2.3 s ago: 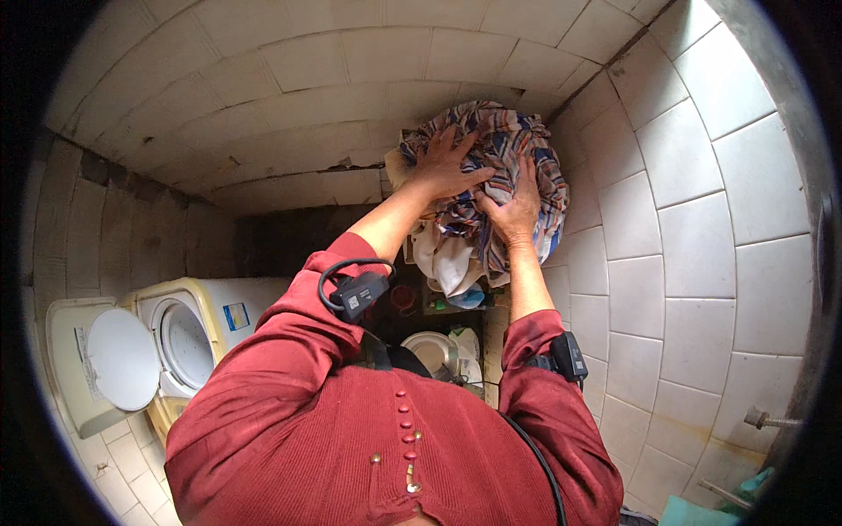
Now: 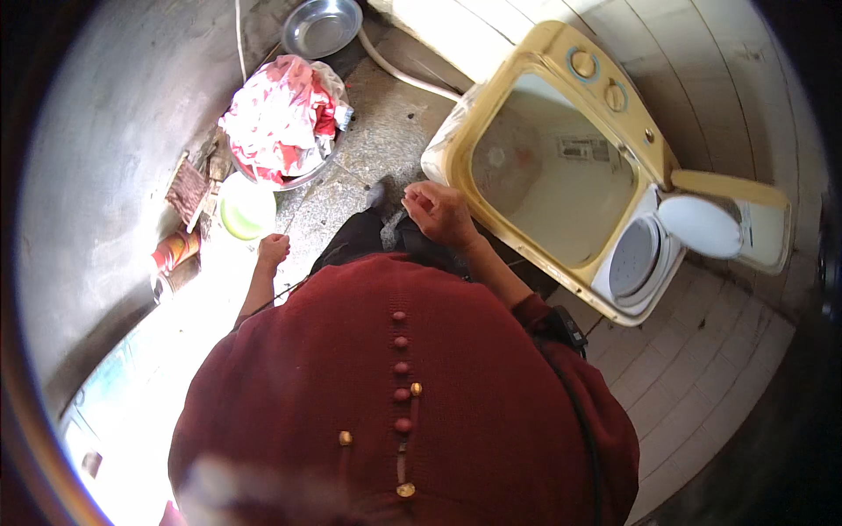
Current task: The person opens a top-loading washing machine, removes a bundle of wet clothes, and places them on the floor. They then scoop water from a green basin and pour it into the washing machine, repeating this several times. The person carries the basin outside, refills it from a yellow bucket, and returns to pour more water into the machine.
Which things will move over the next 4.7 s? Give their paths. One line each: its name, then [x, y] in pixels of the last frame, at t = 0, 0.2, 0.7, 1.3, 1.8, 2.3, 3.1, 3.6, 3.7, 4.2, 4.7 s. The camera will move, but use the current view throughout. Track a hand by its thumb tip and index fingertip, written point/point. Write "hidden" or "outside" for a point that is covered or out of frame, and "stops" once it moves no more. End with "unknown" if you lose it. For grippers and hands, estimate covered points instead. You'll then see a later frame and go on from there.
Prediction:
light green plastic basin: [246, 206] [246, 206] [246, 206] [246, 206] [246, 206] [246, 206] [246, 206] [250, 208] [251, 208] [254, 226] [228, 243]
pale pink garment: [274, 105] [274, 105] [274, 105] [274, 105] [274, 105] [271, 112] [250, 121] stops
left hand: [287, 237]/[289, 241] [281, 232]/[284, 237] [245, 248]/[249, 248] [231, 277]/[236, 276] [262, 249]/[267, 246] [260, 246]/[266, 243] [267, 249]/[270, 249] [269, 242]/[273, 238] [270, 243]/[273, 240] [271, 264]/[280, 262] [235, 296]/[247, 292]
right hand: [411, 201]/[412, 194] [406, 203]/[405, 198] [320, 172]/[325, 173] [240, 173]/[250, 170] [232, 170]/[234, 164] [236, 111]/[236, 110] [235, 185]/[232, 181] [234, 177]/[245, 168] [234, 178]/[244, 168] [243, 193]/[249, 185] [230, 200]/[240, 194]

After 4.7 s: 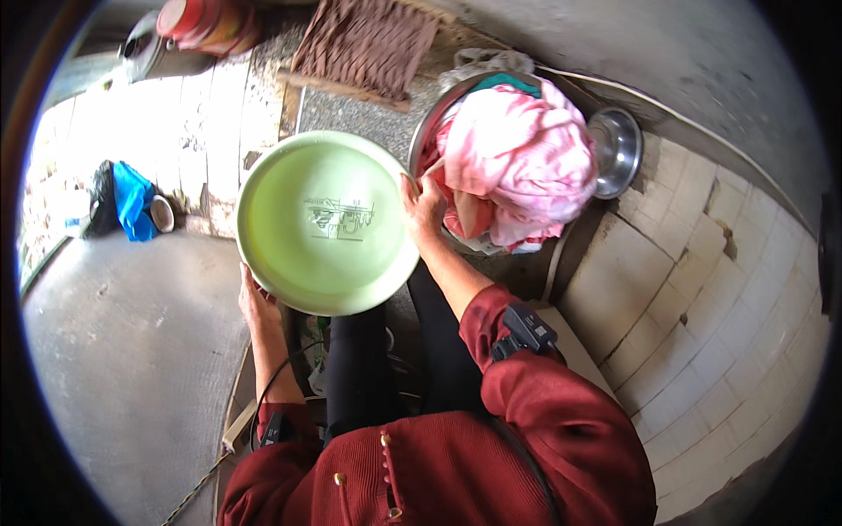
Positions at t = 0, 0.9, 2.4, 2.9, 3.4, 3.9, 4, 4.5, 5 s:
light green plastic basin: [329, 222] [601, 394] [496, 515] [495, 509] [475, 516] [465, 518] [465, 517] [492, 513] [538, 498]
left hand: [242, 264]/[258, 264] [659, 321]/[610, 318] [539, 494]/[535, 488] [534, 488]/[531, 484] [508, 501]/[507, 495] [495, 505]/[497, 501] [494, 503]/[497, 500] [524, 500]/[526, 496] [586, 481]/[588, 476]
right hand: [400, 178]/[415, 188] [596, 411]/[574, 411] outside/[446, 525] [458, 520]/[454, 518] outside/[431, 525] outside outside [449, 522]/[446, 517] [505, 505]/[503, 501]

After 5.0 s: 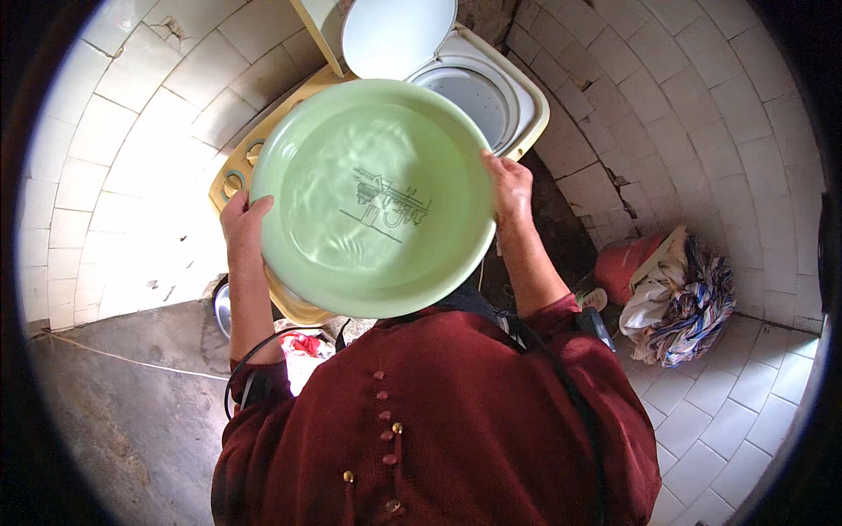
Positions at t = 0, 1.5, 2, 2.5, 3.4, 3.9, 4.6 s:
light green plastic basin: [375, 197] [385, 166] [379, 180] [378, 186] [510, 116] [548, 109] [536, 103]
left hand: [267, 198]/[265, 197] [290, 201]/[288, 205] [287, 225]/[284, 231] [291, 237]/[289, 243] [407, 119]/[416, 130] [450, 96]/[466, 108] [438, 118]/[456, 121]
right hand: [486, 150]/[479, 167] [457, 111]/[438, 113] [466, 103]/[472, 105] [447, 127]/[440, 130] [598, 94]/[604, 85] [634, 104]/[634, 96] [619, 72]/[618, 67]

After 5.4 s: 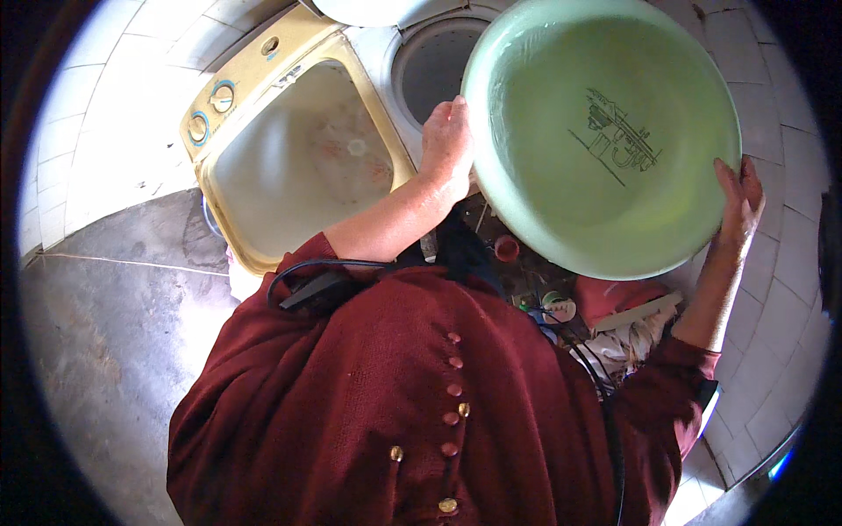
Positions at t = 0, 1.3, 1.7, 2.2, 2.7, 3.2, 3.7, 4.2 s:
light green plastic basin: [601, 135] [622, 142] [591, 146] [359, 176] [222, 232] [213, 292] [207, 300] [215, 325]
left hand: [461, 100]/[474, 109] [532, 135]/[521, 122] [487, 184]/[499, 164] [313, 278]/[302, 262] [225, 316]/[223, 300] [242, 351]/[242, 343] [237, 357]/[248, 336] [251, 367]/[258, 349]
right hand: [722, 164]/[722, 155] [732, 173]/[730, 158] [723, 143]/[713, 128] [563, 50]/[540, 45] [401, 199]/[410, 196] [404, 185]/[405, 171] [407, 191]/[408, 182] [411, 184]/[412, 176]

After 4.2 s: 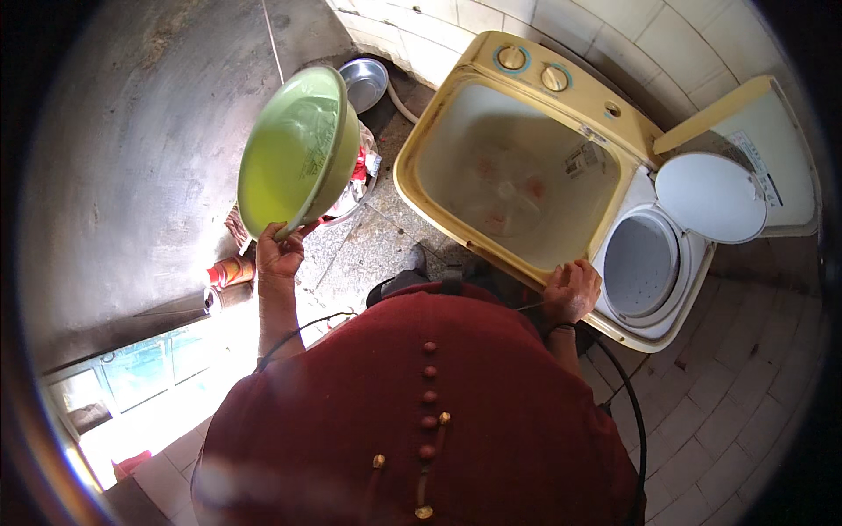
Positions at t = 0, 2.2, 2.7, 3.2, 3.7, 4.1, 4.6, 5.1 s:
light green plastic basin: [297, 154] [395, 148] [383, 144] [394, 149] [395, 149] [394, 148] [389, 144] [377, 138]
left hand: [281, 219]/[298, 213] [335, 217]/[343, 202] [330, 217]/[339, 207] [333, 218]/[339, 205] [331, 213]/[335, 201] [330, 214]/[335, 201] [326, 211]/[330, 202] [318, 208]/[324, 196]

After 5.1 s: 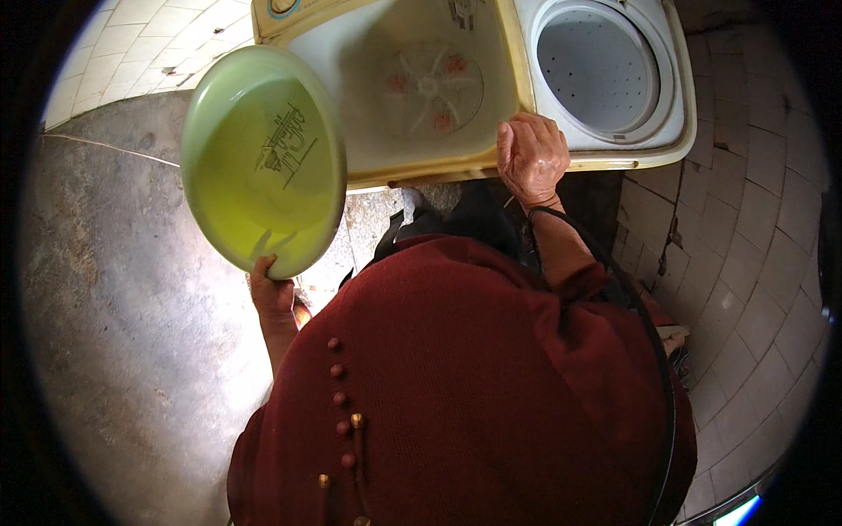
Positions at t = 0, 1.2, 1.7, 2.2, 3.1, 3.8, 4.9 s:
light green plastic basin: [263, 162] [278, 157] stops
right hand: [505, 125]/[514, 128] [504, 125]/[512, 129] [507, 126]/[515, 129] [506, 124]/[514, 128] [506, 124]/[514, 128] [507, 125]/[514, 128] [445, 105]/[456, 87]

